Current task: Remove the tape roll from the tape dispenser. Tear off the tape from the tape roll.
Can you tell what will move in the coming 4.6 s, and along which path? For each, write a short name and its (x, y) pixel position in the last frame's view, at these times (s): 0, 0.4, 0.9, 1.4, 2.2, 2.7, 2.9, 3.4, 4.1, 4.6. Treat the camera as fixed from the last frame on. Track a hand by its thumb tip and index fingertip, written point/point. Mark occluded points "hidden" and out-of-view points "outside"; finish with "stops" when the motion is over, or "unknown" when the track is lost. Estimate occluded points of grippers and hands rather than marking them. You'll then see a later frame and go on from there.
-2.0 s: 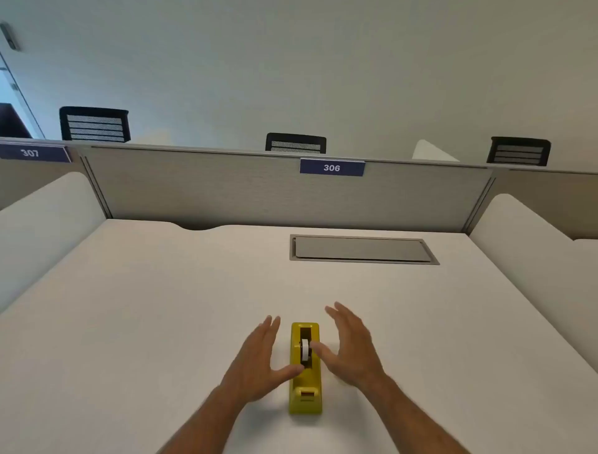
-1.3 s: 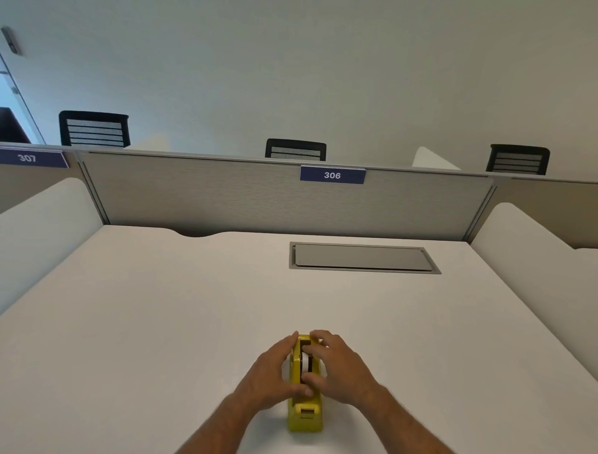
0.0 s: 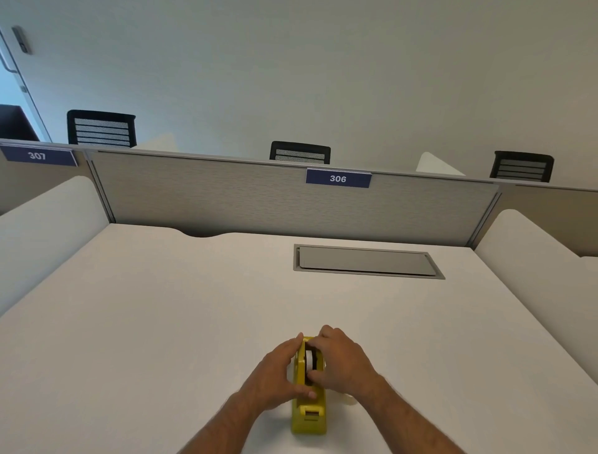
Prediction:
thin white tape roll: (309, 360) (308, 358) (310, 353) (311, 339) (313, 333) (313, 338) (314, 338) (315, 339) (327, 335) (318, 336)
black tape spindle: (314, 360) (314, 358) (314, 353) (308, 339) (312, 335) (313, 338) (314, 339) (314, 339) (307, 330) (315, 336)
left hand: (320, 395)/(302, 333) (322, 394)/(302, 332) (320, 384)/(303, 332) (312, 356)/(304, 327) (318, 344)/(309, 323) (309, 337)/(311, 328) (311, 335)/(313, 327) (310, 344)/(313, 328) (312, 339)/(307, 323) (321, 345)/(318, 326)
right hand: (307, 369)/(307, 346) (304, 367)/(306, 348) (304, 364)/(308, 353) (303, 352)/(305, 336) (314, 334)/(314, 330) (318, 336)/(313, 330) (318, 336)/(312, 330) (315, 333)/(312, 328) (324, 329)/(327, 325) (326, 331)/(322, 328)

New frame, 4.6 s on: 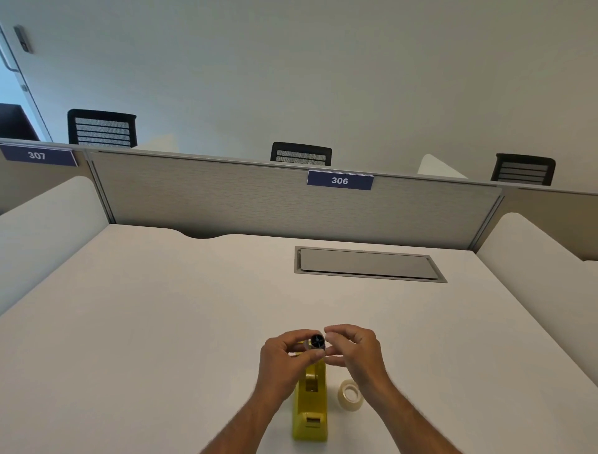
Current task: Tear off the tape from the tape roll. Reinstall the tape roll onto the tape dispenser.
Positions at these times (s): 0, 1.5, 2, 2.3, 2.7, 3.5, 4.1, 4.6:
thin white tape roll: (320, 341) (317, 339) (321, 343) (324, 340) (351, 360) (351, 366) hidden hidden
black tape spindle: (317, 342) (319, 341) (322, 346) (320, 344) (307, 351) (310, 357) (317, 357) (317, 357)
beige tape roll: (350, 395) (350, 395) (350, 395) (350, 395) (350, 395) (346, 391) (327, 355) (319, 351)
left hand: (323, 351)/(320, 332) (324, 355)/(321, 330) (330, 358)/(326, 332) (333, 357)/(324, 335) (325, 367)/(306, 353) (330, 375)/(308, 358) (331, 373)/(320, 356) (337, 377)/(310, 364)
right hand: (328, 336)/(324, 333) (313, 348)/(326, 329) (331, 332)/(331, 327) (328, 340)/(331, 336) (359, 362)/(355, 361) (329, 394)/(352, 380) (324, 352)/(322, 344) (323, 354)/(313, 350)

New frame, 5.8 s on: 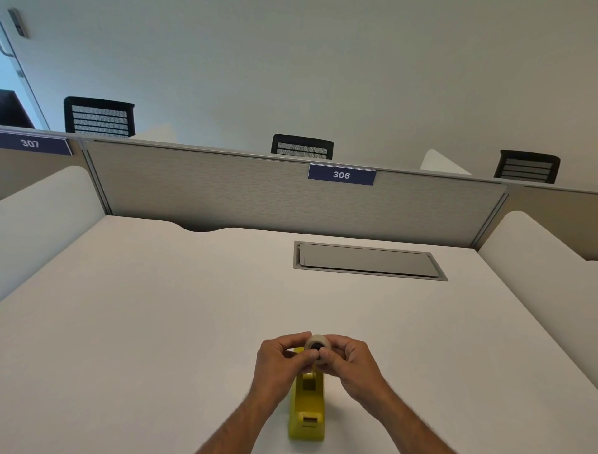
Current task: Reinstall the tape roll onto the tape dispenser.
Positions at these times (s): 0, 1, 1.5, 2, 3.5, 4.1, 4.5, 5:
black tape spindle: (317, 348) (319, 352) (317, 356) (314, 361) (313, 362) (313, 362) (313, 367) (313, 367)
beige tape roll: (318, 345) (314, 353) (311, 357) (308, 361) (307, 362) stops
left hand: (318, 354)/(312, 336) (307, 357)/(313, 342) (302, 361)/(310, 341) (302, 362)/(299, 328) (303, 365)/(299, 332) (310, 372)/(308, 343) (310, 380)/(308, 348) (313, 388)/(309, 349)
right hand: (320, 351)/(312, 342) (319, 361)/(314, 344) (316, 366)/(311, 352) (312, 368)/(310, 352) (311, 366)/(312, 349) (307, 372)/(308, 342) (306, 379)/(307, 349) (305, 371)/(306, 346)

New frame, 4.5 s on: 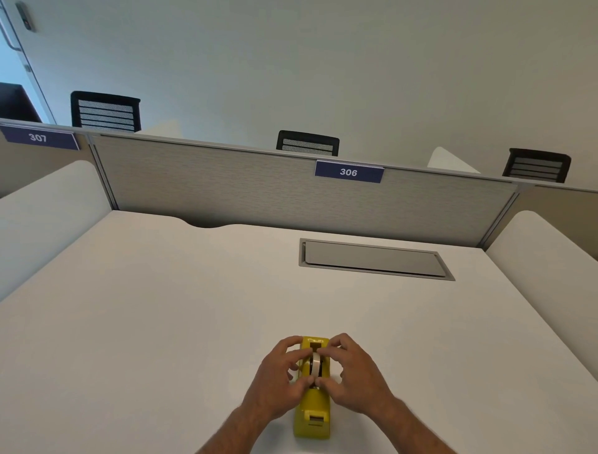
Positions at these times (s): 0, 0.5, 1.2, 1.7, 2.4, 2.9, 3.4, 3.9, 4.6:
right hand: (312, 378)/(313, 347) (312, 370)/(312, 345) (316, 356)/(312, 353) (312, 369)/(312, 362) (310, 373)/(309, 354) (313, 355)/(311, 356) (309, 370)/(309, 353) (313, 355)/(313, 354) (313, 365)/(309, 352)

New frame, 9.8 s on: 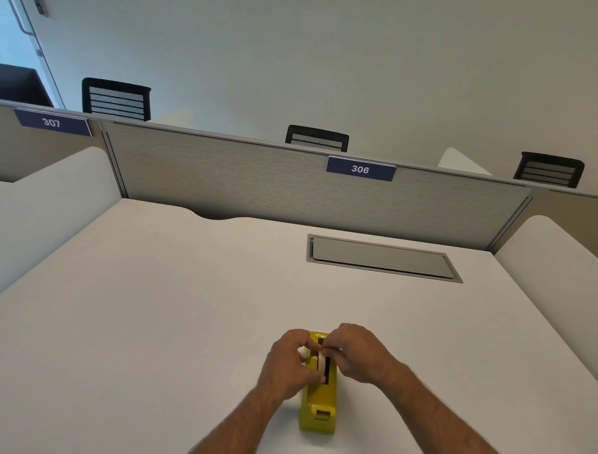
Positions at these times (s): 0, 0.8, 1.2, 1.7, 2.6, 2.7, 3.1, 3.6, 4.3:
left hand: (327, 382)/(319, 352) (328, 381)/(319, 351) (328, 381)/(320, 351) (328, 382)/(318, 352) (332, 391)/(327, 347) (331, 402)/(328, 342) (323, 402)/(321, 334) stops
right hand: (322, 346)/(323, 349) (319, 347)/(322, 349) (321, 349)/(324, 352) (320, 345)/(324, 349) (320, 346)/(323, 346) (321, 347)/(323, 348) (320, 367)/(323, 367) (323, 394)/(324, 393) (322, 424)/(326, 419)

